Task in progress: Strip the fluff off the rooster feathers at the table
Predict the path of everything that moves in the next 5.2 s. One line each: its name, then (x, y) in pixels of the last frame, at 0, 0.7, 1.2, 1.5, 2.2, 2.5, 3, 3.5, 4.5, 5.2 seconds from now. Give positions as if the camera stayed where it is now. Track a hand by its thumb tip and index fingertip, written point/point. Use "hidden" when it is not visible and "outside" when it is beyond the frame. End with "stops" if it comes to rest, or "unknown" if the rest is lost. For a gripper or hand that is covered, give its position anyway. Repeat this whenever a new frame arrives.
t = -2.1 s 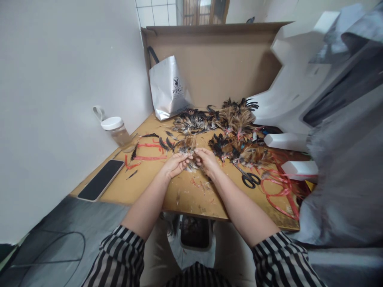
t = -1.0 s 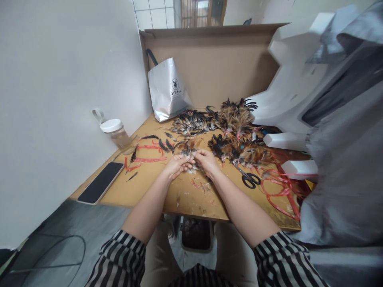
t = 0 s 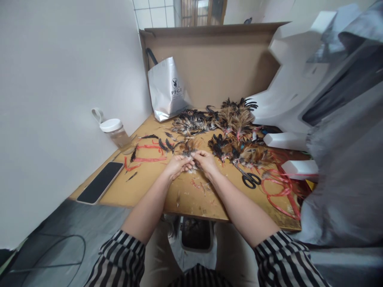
bunch of brown rooster feathers: (189, 148) (189, 149) (185, 148) (185, 148) (180, 145) (180, 144) (177, 144) (182, 146) (185, 149) (186, 149)
left hand: (192, 159)/(193, 163) (193, 159)/(193, 164) (188, 157)/(190, 156) (189, 159)/(191, 158) (182, 153)/(185, 152) (183, 153)/(185, 152) (180, 151)/(182, 149) (185, 155)/(188, 154) (190, 159)/(191, 159) (190, 159)/(192, 160)
right hand: (192, 153)/(196, 157) (192, 154)/(196, 158) (188, 161)/(188, 155) (190, 160)/(189, 157) (191, 169)/(192, 171) (191, 172)/(191, 172) (194, 159)/(194, 160) (196, 153)/(197, 154) (191, 155)/(191, 156) (191, 155)/(193, 157)

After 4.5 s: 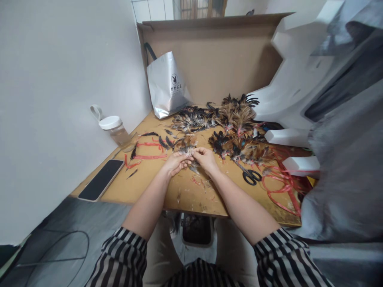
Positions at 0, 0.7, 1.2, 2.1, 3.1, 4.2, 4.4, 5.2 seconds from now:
bunch of brown rooster feathers: (186, 146) (186, 146) (188, 146) (181, 143) (187, 146) (190, 147) (191, 148) (195, 149)
left hand: (190, 156)/(192, 156) (191, 156)/(192, 157) (193, 156)/(193, 160) (186, 151)/(187, 153) (191, 156)/(193, 158) (193, 157)/(195, 160) (195, 159)/(195, 164) (195, 160)/(195, 165)
right hand: (192, 152)/(192, 153) (192, 152)/(193, 154) (192, 151)/(196, 154) (195, 161)/(196, 163) (193, 151)/(196, 153) (192, 152)/(197, 155) (192, 155)/(196, 157) (191, 156)/(192, 158)

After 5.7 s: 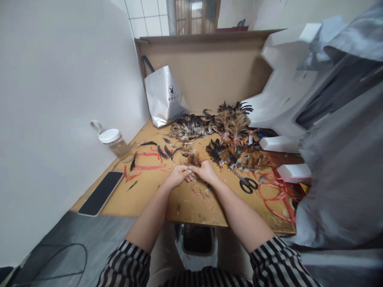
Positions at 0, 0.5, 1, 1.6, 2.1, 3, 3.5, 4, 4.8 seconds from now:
bunch of brown rooster feathers: (193, 159) (184, 154) (186, 156) (164, 154) (153, 156) (159, 155) (173, 155) (180, 156) (185, 159)
red plastic raffia strip: (147, 168) (147, 168) (147, 168) (147, 168) (147, 168) (176, 152) (181, 165) (187, 171) (189, 171)
left hand: (193, 172)/(194, 175) (187, 164)/(189, 165) (188, 166)/(192, 167) (167, 163)/(169, 162) (158, 165)/(159, 169) (162, 162)/(163, 161) (180, 164)/(181, 162) (185, 167)/(188, 166) (187, 171)/(190, 170)
right hand: (190, 167)/(192, 170) (191, 163)/(193, 158) (188, 168)/(191, 167) (190, 167)/(190, 166) (169, 165)/(169, 166) (187, 166)/(188, 168) (192, 169)/(192, 170) (191, 166)/(191, 167) (192, 166)/(193, 167)

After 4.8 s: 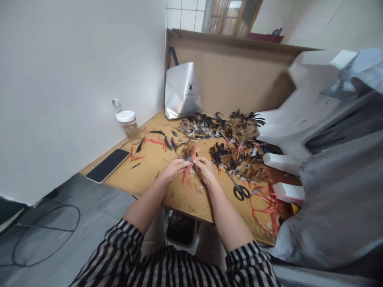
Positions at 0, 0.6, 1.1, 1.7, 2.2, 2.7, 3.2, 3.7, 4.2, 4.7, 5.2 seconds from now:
bunch of brown rooster feathers: (189, 153) (191, 155) (189, 153) (179, 148) (152, 146) (180, 145) (190, 155) (190, 158) (184, 168) (199, 168) (189, 154)
red plastic raffia strip: (190, 165) (192, 167) (188, 166) (183, 156) (151, 161) (146, 160) stops
left hand: (188, 164)/(191, 164) (190, 166)/(192, 166) (189, 163)/(191, 163) (182, 158)/(184, 158) (155, 153)/(154, 155) (181, 156)/(184, 156) (189, 165)/(190, 166) (189, 168)/(187, 171) (187, 175)/(185, 177) (193, 172)/(192, 176) (185, 161)/(185, 161)
right hand: (194, 161)/(195, 162) (198, 159)/(198, 161) (195, 160)/(195, 162) (201, 158)/(201, 159) (211, 156)/(212, 156) (208, 157)/(209, 157) (205, 158)/(205, 159) (199, 160)/(200, 161) (191, 166)/(190, 166) (198, 162)/(198, 163) (189, 167)/(188, 169)

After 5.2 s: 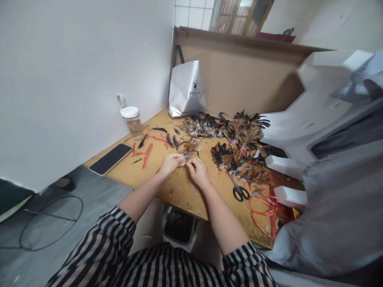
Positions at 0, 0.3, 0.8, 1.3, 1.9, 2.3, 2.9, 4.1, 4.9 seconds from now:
bunch of brown rooster feathers: (189, 151) (187, 163) (195, 159) (188, 161) (190, 158) (190, 155) (182, 161) (182, 165) (182, 165)
left hand: (185, 158)/(185, 159) (187, 169)/(186, 174) (189, 164)/(189, 164) (187, 167)/(187, 169) (187, 167)/(187, 167) (188, 168)/(189, 168) (181, 169)/(181, 172) (183, 173)/(180, 171) (182, 173)/(181, 172)
right hand: (189, 164)/(188, 166) (189, 165)/(188, 166) (193, 162)/(193, 163) (189, 166)/(187, 167) (190, 165)/(192, 164) (191, 164)/(193, 164) (185, 168)/(187, 169) (184, 172)/(184, 175) (184, 171)/(184, 174)

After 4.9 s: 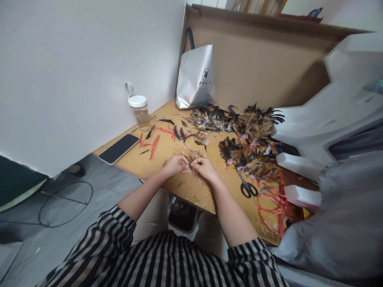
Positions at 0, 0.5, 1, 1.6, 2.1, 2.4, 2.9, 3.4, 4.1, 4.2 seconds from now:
right hand: (192, 164)/(192, 167) (191, 164)/(191, 165) (193, 168)/(193, 166) (193, 167)/(193, 169) (194, 167)/(195, 166) (193, 169)/(193, 167) (195, 166)/(195, 168) (190, 173)/(191, 174) (190, 169)/(188, 170) (189, 169)/(189, 171)

